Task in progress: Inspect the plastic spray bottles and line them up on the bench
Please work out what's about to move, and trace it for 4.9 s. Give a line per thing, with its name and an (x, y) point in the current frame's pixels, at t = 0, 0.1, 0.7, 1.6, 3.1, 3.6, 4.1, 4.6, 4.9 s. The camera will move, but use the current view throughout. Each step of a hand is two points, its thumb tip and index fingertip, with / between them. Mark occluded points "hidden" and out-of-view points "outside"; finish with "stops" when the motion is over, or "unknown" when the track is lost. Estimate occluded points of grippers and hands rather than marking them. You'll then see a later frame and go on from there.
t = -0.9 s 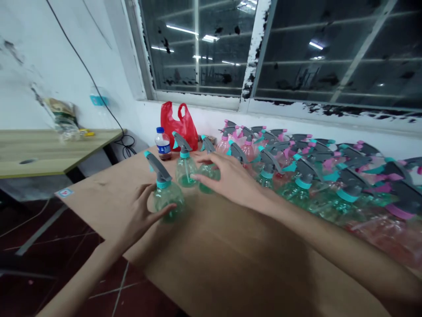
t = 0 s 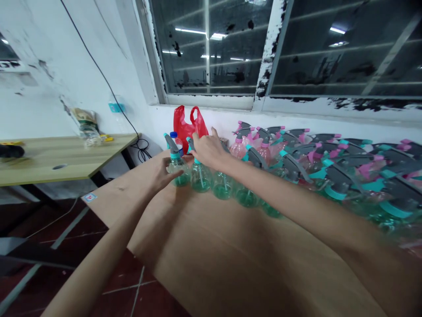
green spray bottle with grey trigger head: (200, 174) (200, 174) (198, 177) (260, 244) (382, 277) (388, 279) stops
right hand: (194, 148)/(195, 140) (194, 149)/(194, 141) (188, 153)/(191, 141) (287, 263)/(276, 200) (414, 244)/outside (412, 244)/(406, 232) outside/(403, 230) (420, 246)/(399, 227) (421, 246)/outside

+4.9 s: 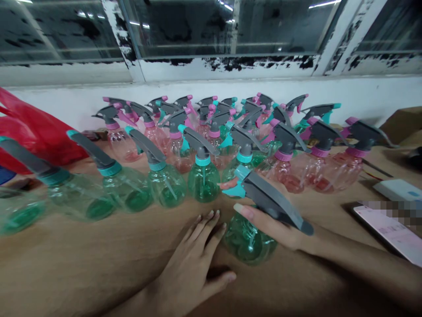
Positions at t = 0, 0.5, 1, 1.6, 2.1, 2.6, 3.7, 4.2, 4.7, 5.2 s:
right hand: (239, 210)/(241, 203) (241, 211)/(242, 203) (239, 211)/(236, 199) (239, 205)/(235, 194) (238, 206)/(230, 185) (238, 205)/(231, 186) (236, 208)/(229, 187) (240, 206)/(241, 205) (238, 209)/(228, 190) (235, 215)/(224, 185)

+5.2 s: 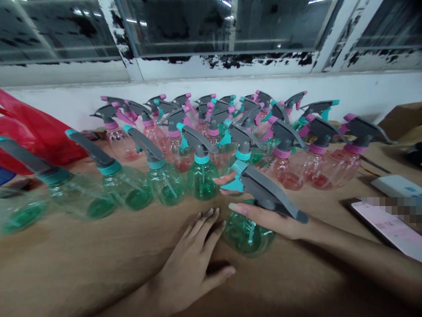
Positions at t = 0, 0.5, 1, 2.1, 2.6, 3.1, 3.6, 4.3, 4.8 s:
green spray bottle with grey trigger head: (251, 224) (250, 224) (249, 224) (252, 223) (252, 223) (253, 223) (254, 222) (260, 222) (268, 245)
left hand: (232, 270)/(226, 226) (233, 269)/(226, 226) (232, 270)/(226, 225) (233, 269)/(226, 225) (232, 268)/(226, 224) (234, 270)/(227, 226) (232, 269)/(226, 225) (232, 268)/(226, 223) (230, 262)/(223, 218)
right hand: (233, 211)/(222, 182) (233, 210)/(224, 186) (233, 210)/(224, 187) (235, 205)/(230, 186) stops

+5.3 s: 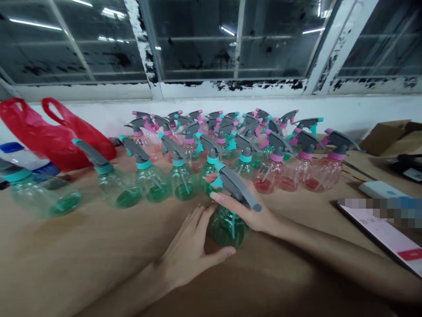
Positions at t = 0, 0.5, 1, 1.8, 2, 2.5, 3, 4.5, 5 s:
green spray bottle with grey trigger head: (229, 218) (137, 269) (39, 293) (75, 208) (79, 202) (73, 199) (82, 191) stops
green spray bottle with grey trigger head: (117, 185) (117, 185) (117, 185) (113, 195) (116, 193) (106, 211) (154, 244) (254, 216) (255, 217)
left hand: (229, 246)/(218, 202) (155, 294)/(130, 238) unknown
right hand: (212, 199)/(208, 182) (75, 275)/(88, 230) outside (80, 167)/(99, 153) (86, 165)/(99, 154) (65, 181)/(83, 172) (108, 225)/(120, 209) (243, 196)/(236, 184) (243, 196)/(235, 182)

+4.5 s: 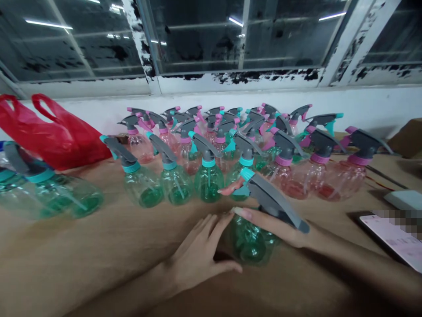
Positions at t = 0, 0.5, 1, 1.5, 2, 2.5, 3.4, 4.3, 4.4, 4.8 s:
left hand: (244, 274)/(234, 214) (234, 262)/(229, 222) (235, 261)/(230, 222) (234, 261)/(230, 224) stops

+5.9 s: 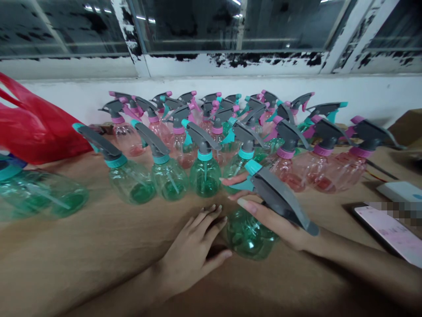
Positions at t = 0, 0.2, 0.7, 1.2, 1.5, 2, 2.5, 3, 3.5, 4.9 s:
right hand: (240, 204)/(234, 189) (242, 200)/(247, 204) (241, 206)/(235, 185) (242, 208)/(236, 183) (240, 208)/(235, 180) (240, 206)/(236, 186) (242, 209)/(237, 189) (246, 199)/(244, 197) (242, 202)/(237, 186) (241, 203)/(238, 187)

